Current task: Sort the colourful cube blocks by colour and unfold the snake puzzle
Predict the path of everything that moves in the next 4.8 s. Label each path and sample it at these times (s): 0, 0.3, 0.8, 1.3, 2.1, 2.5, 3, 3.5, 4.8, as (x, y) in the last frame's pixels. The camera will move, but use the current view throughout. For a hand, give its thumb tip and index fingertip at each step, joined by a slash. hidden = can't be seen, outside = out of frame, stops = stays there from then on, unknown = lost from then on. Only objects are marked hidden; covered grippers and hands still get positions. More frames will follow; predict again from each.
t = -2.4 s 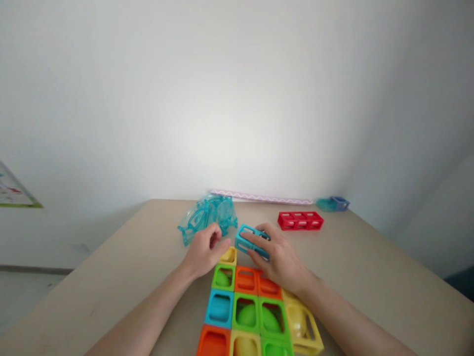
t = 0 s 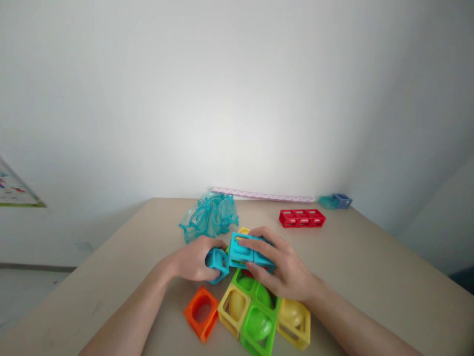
blue two-cube block: (250, 253) (257, 248) (258, 238) (258, 240) (257, 248) (254, 241) (254, 251) (253, 247) (342, 256)
blue cube: (217, 265) (212, 235) (225, 231) (225, 231) (222, 243) (218, 237) (217, 244) (218, 242) (310, 254)
left hand: (217, 273)/(228, 261) (222, 242)/(221, 223) (227, 239)/(224, 210) (229, 243)/(227, 215) (231, 258)/(230, 232) (231, 255)/(226, 228) (229, 263)/(230, 234) (231, 262)/(231, 229) (232, 251)/(243, 246)
right hand: (252, 267)/(240, 241) (255, 260)/(247, 235) (255, 249)/(251, 228) (256, 252)/(255, 226) (255, 252)/(254, 229) (255, 257)/(258, 227) (252, 266)/(250, 241) (253, 262)/(250, 237) (305, 233)/(298, 231)

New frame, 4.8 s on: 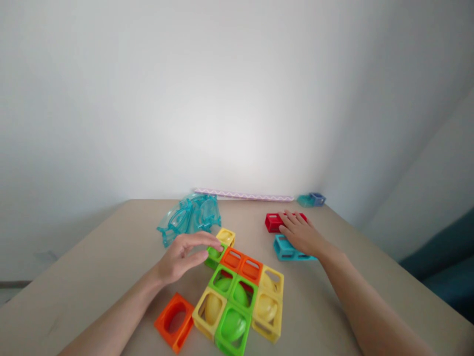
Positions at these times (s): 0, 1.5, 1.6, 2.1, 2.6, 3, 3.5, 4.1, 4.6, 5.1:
orange cube: (175, 321) (175, 321) (175, 321) (179, 352) (223, 261) (221, 266) (223, 258) (223, 258) (223, 258) (207, 236)
orange two-cube block: (242, 265) (223, 265) (223, 265) (234, 264) stops
green cube: (216, 255) (194, 271) (194, 271) (195, 271) (195, 269) (196, 274) (193, 281) (192, 284) (196, 274) (189, 279)
yellow cube: (226, 238) (204, 241) (204, 241) (204, 241) (203, 246) (190, 262) (170, 288) (166, 293) (187, 305) (178, 313)
yellow cube: (210, 311) (209, 329) (209, 330) (203, 320) stops
yellow cube: (267, 314) (261, 306) (261, 306) (253, 307) stops
left hand: (209, 253)/(221, 247) (209, 245)/(213, 250) (210, 246)/(214, 250) (212, 247)/(214, 255) (203, 242)/(214, 240) (202, 242)/(211, 240) (197, 253)/(204, 260) (199, 264)/(206, 256) (196, 268)/(213, 258) (211, 237)/(209, 231)
right hand: (283, 230)/(278, 229) (226, 279)/(217, 254) (227, 274)/(220, 256) outside/(190, 342) (224, 272)/(230, 260) (220, 282)/(226, 266) (224, 270)/(231, 259) (224, 269)/(231, 259) (223, 269)/(229, 256) (226, 265)/(224, 246)

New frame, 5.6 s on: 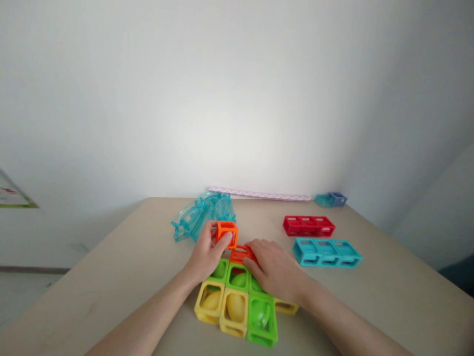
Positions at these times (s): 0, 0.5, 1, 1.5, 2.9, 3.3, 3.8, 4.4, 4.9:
orange cube: (227, 234) (223, 232) (211, 222) (216, 223) (213, 220) (215, 221) (216, 225) (216, 237) (219, 232)
orange two-cube block: (244, 255) (246, 252) (246, 245) (244, 246) (240, 239) (243, 237) (248, 243) (249, 249) (252, 240)
left hand: (230, 232)/(227, 228) (225, 230)/(223, 229) (211, 220)/(216, 219) (217, 223)/(214, 220) (219, 223)/(218, 218) (225, 229)/(226, 221) (223, 244)/(219, 209) (228, 247)/(227, 218) (229, 244)/(226, 215)
right hand: (245, 258)/(246, 256) (247, 260)/(247, 253) (251, 253)/(252, 251) (248, 259)/(251, 257) (245, 255)/(245, 230) (249, 256)/(246, 226) (246, 255)/(247, 234) (252, 262)/(244, 240) (256, 252)/(251, 228)

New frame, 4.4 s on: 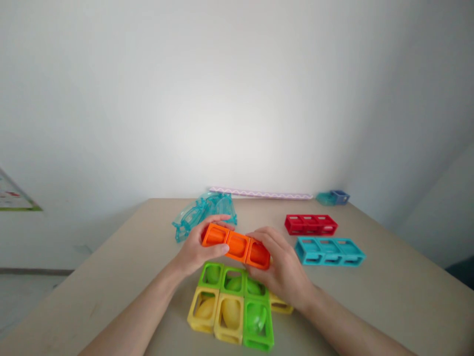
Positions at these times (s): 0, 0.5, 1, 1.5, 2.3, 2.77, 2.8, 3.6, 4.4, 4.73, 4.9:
orange cube: (216, 237) (218, 232) (242, 227) (289, 209) (292, 217) stops
orange two-cube block: (248, 250) (251, 240) (271, 225) (306, 208) (315, 216) stops
green cube: (210, 276) (210, 276) (210, 276) (210, 276) (210, 276) (210, 276) (210, 276) (210, 276) (207, 279) (199, 313) (203, 321)
green L-shaped three-cube block: (250, 294) (250, 294) (250, 294) (250, 294) (250, 294) (250, 294) (250, 294) (250, 294) (248, 291) (243, 291) (243, 286)
yellow cube: (202, 311) (202, 311) (202, 311) (202, 311) (202, 311) (202, 311) (202, 311) (202, 311) (201, 310) (209, 342) (223, 344)
yellow cube: (229, 317) (229, 317) (229, 317) (229, 317) (229, 317) (229, 317) (229, 317) (229, 317) (228, 317) (239, 328) (246, 324)
yellow cube: (281, 304) (281, 304) (281, 304) (281, 304) (281, 304) (281, 304) (281, 304) (281, 304) (281, 304) (257, 267) (253, 261)
yellow cube: hidden (270, 260) (270, 260) (270, 260) (270, 260) (270, 260) (270, 260) (270, 260) (270, 260) (245, 249) (240, 246)
red three-cube block: (311, 224) (311, 224) (311, 224) (312, 226) (310, 236) (312, 240) (312, 240) (314, 239) (324, 237) stops
left hand: (228, 248)/(227, 218) (229, 245)/(226, 215) (232, 251)/(231, 219) (227, 247)/(230, 222) (226, 249)/(231, 225) (225, 247)/(230, 227) (225, 247)/(230, 227) (225, 248)/(230, 228) (231, 278)/(241, 276) (227, 290)/(246, 269) (231, 291)/(243, 277)
right hand: (253, 262)/(245, 241) (256, 252)/(251, 228) (274, 229)/(262, 213) (314, 208)/(299, 200) (304, 230)/(299, 216) (307, 233)/(303, 218) (307, 233)/(304, 218) (312, 227)/(309, 212) (278, 278)/(259, 250) (257, 252)/(245, 242) (253, 246)/(242, 235)

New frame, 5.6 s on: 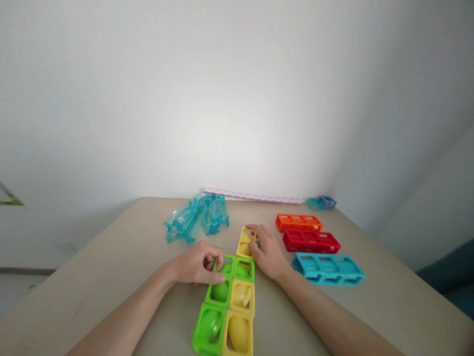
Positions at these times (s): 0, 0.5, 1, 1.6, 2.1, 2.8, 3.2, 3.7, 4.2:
green cube: (209, 329) (200, 313) (199, 312) (202, 308) (208, 308) (205, 305) (205, 299) (202, 306) (198, 301)
green L-shaped three-cube block: (227, 273) (209, 260) (209, 260) (208, 262) (210, 263) (209, 261) (211, 258) (208, 262) (190, 271)
yellow cube: (238, 334) (227, 308) (226, 307) (228, 302) (234, 301) (230, 299) (231, 296) (237, 264) (231, 257)
yellow cube: (242, 296) (225, 275) (224, 274) (225, 270) (228, 269) (226, 268) (228, 266) (242, 241) (230, 234)
yellow cube: (245, 248) (249, 245) (256, 257) (264, 251) (264, 251) (264, 251) (264, 251) hidden hidden
left hand: (224, 282)/(216, 274) (217, 249)/(198, 260) (216, 249)/(228, 253) (225, 249)/(226, 257) (226, 252)/(227, 256) (224, 239)/(221, 256) (220, 236)/(221, 247) (223, 242)/(221, 257) (229, 261)/(229, 233)
right hand: (254, 241)/(246, 228) (258, 234)/(253, 223) (260, 248)/(244, 236) (232, 325)/(226, 286) (237, 326)/(227, 287) (227, 324)/(229, 282) (226, 318)/(229, 279) (236, 273)/(241, 253) (233, 273)/(236, 236)

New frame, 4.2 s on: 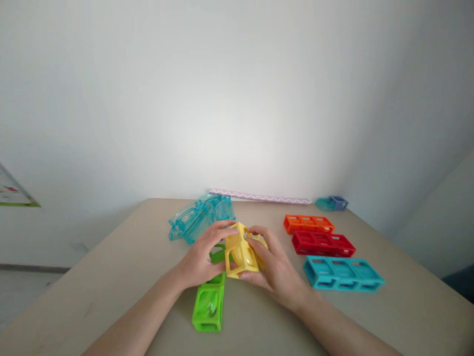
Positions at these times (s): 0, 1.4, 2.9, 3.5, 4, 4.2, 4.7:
yellow cube: (238, 260) (221, 236) (226, 277) (228, 252) (232, 256) (226, 252) (233, 249)
yellow cube: (237, 236) (226, 217) (220, 249) (231, 230) (229, 233) (224, 228) (219, 233)
yellow cube: hidden (261, 254) (248, 272) (252, 255) (252, 253) (254, 252) (267, 238)
yellow cube: (258, 240) (254, 239) (242, 245) (251, 232) (249, 231) (244, 226) (233, 218)
left hand: (236, 263)/(236, 234) (219, 222)/(224, 228) (234, 244)/(233, 232) (227, 239)/(223, 211) (233, 246)/(230, 225) (229, 240)/(227, 224) (230, 241)/(227, 230)
right hand: (241, 276)/(243, 239) (257, 248)/(259, 229) (246, 264)/(248, 225) (254, 246)/(246, 232) (250, 253)/(243, 235) (256, 253)/(248, 231) (266, 234)/(265, 227)

